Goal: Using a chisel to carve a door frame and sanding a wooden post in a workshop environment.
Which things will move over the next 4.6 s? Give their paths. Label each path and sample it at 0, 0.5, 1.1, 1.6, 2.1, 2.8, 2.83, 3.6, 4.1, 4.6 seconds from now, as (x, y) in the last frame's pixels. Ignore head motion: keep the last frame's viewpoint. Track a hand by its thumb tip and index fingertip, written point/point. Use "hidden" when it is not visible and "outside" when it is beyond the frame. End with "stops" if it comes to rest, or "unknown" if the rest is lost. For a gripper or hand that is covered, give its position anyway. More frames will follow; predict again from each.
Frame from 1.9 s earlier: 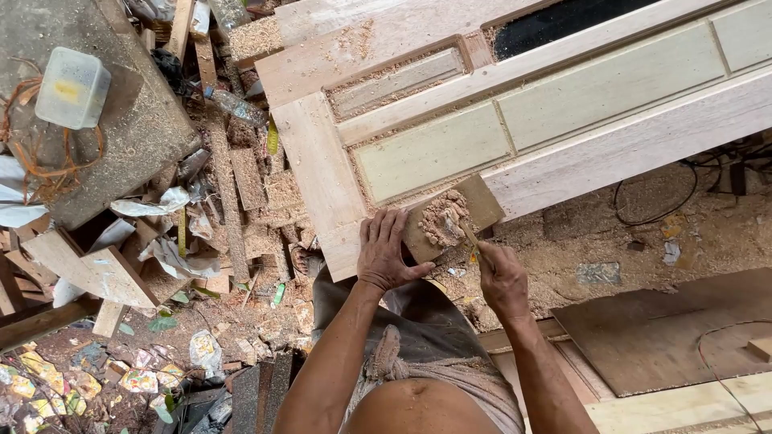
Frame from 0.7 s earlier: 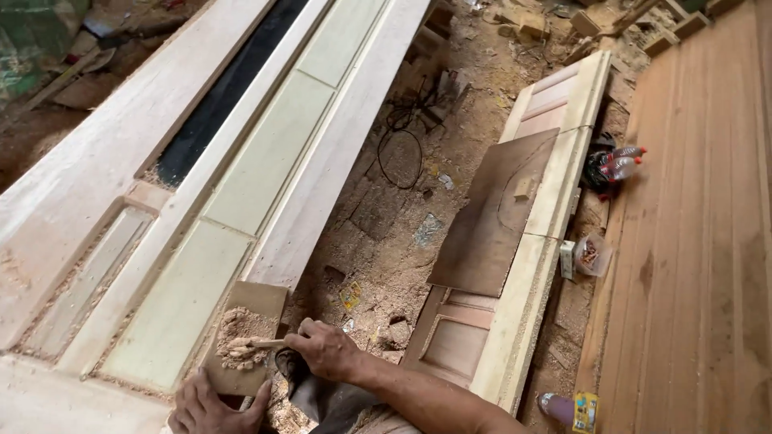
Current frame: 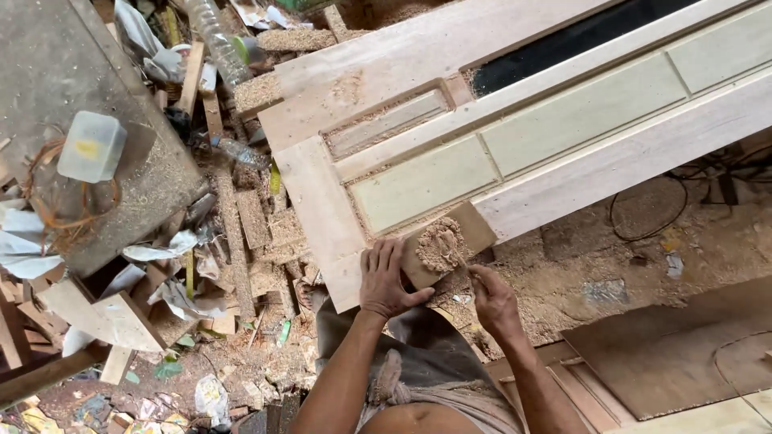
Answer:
thin wooden mixing stick: (463, 263) (460, 261) (470, 250) (462, 264) (465, 266) (460, 268) (458, 267) (457, 268) (447, 272) (450, 274)
right hand: (476, 282)/(468, 270) (474, 282)/(471, 274) (487, 272)/(482, 265) (480, 286)/(475, 281) (483, 291)/(480, 283) (468, 291)/(467, 286) (471, 289)/(469, 284) (471, 291)/(468, 287) (466, 293)/(460, 290) (465, 298)/(462, 295)

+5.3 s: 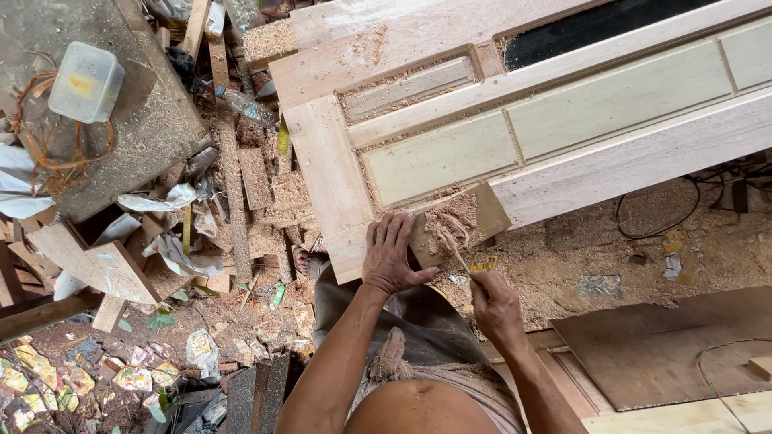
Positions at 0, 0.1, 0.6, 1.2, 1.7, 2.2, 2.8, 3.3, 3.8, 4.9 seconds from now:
thin wooden mixing stick: (457, 254) (469, 255) (457, 248) (466, 255) (456, 251) (462, 244) (483, 256) (454, 253) (460, 250) (464, 253)
right hand: (476, 284)/(469, 279) (487, 281)/(480, 275) (470, 274)/(468, 267) (473, 282)/(473, 270) (469, 271)/(463, 266) (471, 267)/(469, 260) (493, 283)/(490, 276) (468, 278)/(465, 270) (469, 278)/(467, 270) (484, 275)/(478, 265)

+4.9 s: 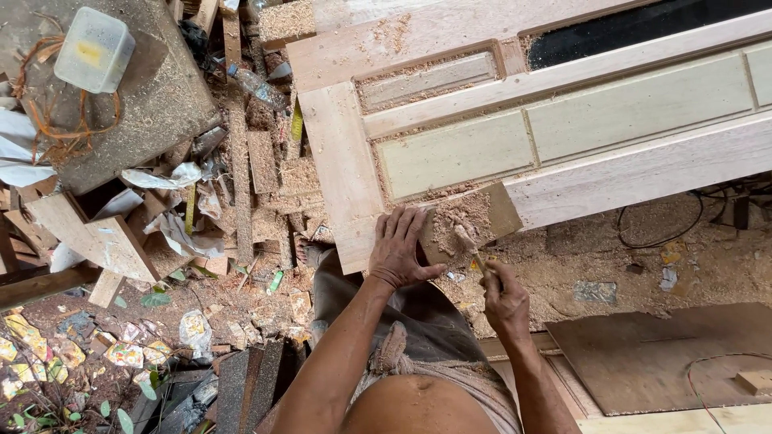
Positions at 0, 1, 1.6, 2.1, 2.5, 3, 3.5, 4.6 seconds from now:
right hand: (491, 276)/(486, 265) (483, 284)/(478, 277) (486, 283)/(483, 273) (483, 270)/(478, 260) (489, 272)/(484, 261) (477, 278)/(472, 265) (474, 278)/(468, 270) (485, 286)/(478, 274)

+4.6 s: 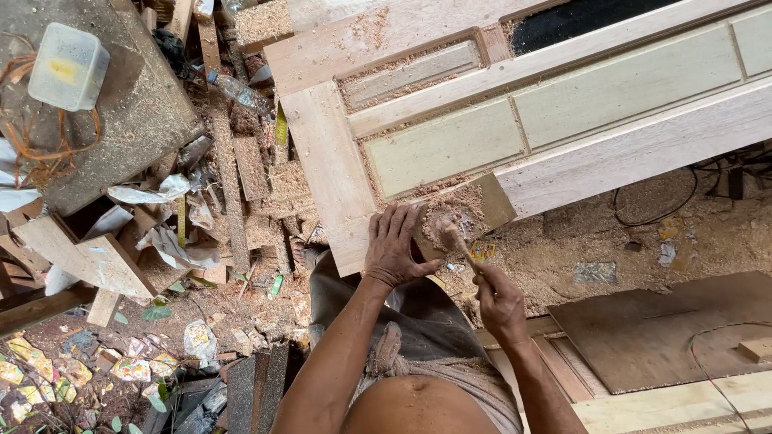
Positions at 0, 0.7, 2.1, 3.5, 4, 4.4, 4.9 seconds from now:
thin wooden mixing stick: (466, 252) (466, 233) (461, 242) (483, 249) (474, 237) (462, 245) (476, 235)
right hand: (483, 279)/(476, 267) (491, 267)/(473, 234) (474, 265)/(466, 254) (495, 279)/(491, 265) (485, 260)/(481, 250) (468, 266)/(463, 255) (489, 264)/(485, 251)

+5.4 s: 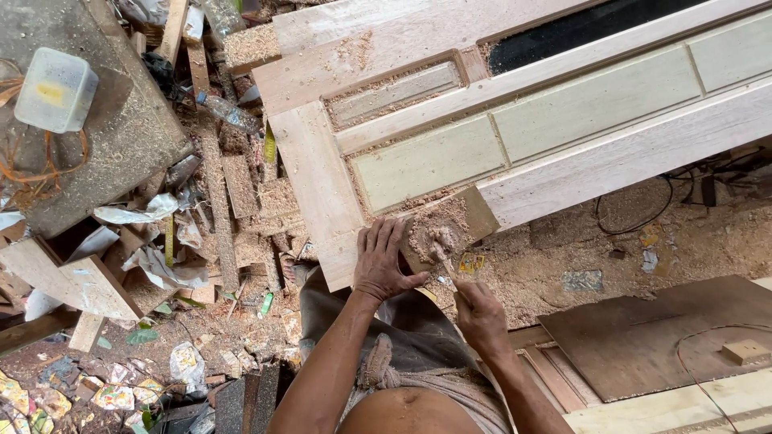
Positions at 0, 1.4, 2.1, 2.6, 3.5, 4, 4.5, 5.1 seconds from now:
small brown mixing board with filler: (448, 229) (447, 230) (448, 229) (449, 230) (448, 229) (448, 228) (449, 230) (433, 239)
thin wooden mixing stick: (448, 264) (438, 255) (448, 258) (460, 251) (449, 262) (444, 259) (448, 258) (437, 272)
left hand: (426, 278)/(404, 222) (425, 278)/(403, 222) (428, 278)/(404, 222) (428, 278)/(403, 222) (426, 278)/(403, 222) (424, 278)/(402, 222) (426, 278)/(402, 222) (419, 288)/(389, 233)
right hand: (458, 295)/(452, 285) (451, 281)/(445, 272) (458, 289)/(454, 279) (474, 280)/(470, 265) (461, 289)/(454, 277) (459, 295)/(454, 284) (461, 285)/(453, 277) (462, 303)/(459, 289)

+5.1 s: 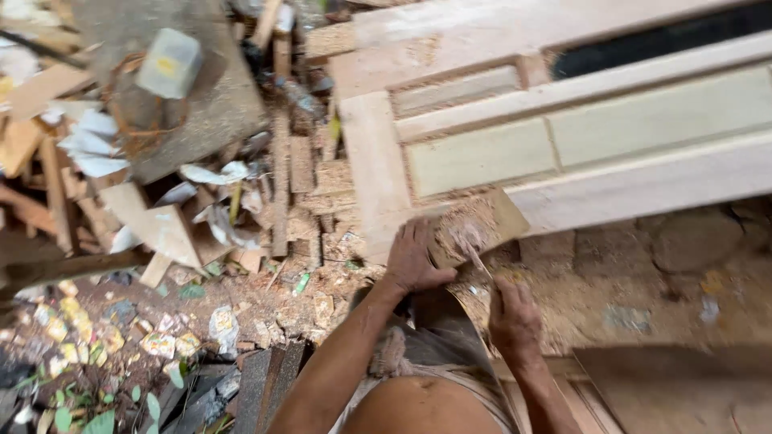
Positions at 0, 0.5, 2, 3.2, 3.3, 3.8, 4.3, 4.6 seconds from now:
small brown mixing board with filler: (475, 228) (290, 315) (288, 294) (282, 308) stops
thin wooden mixing stick: (475, 259) (299, 337) (327, 325) (334, 309) (326, 315) (316, 323) (322, 324) (309, 325)
left hand: (455, 273)/(433, 218) (289, 365)/(309, 349) (313, 338)/(237, 321) (305, 354)/(236, 331) (311, 354)/(244, 328) stops
right hand: (496, 291)/(495, 279) (333, 341)/(326, 335) (358, 348)/(346, 331) (358, 331)/(346, 315) (345, 330)/(339, 319) (347, 342)/(327, 331) (340, 347)/(333, 330) (339, 346)/(326, 333)

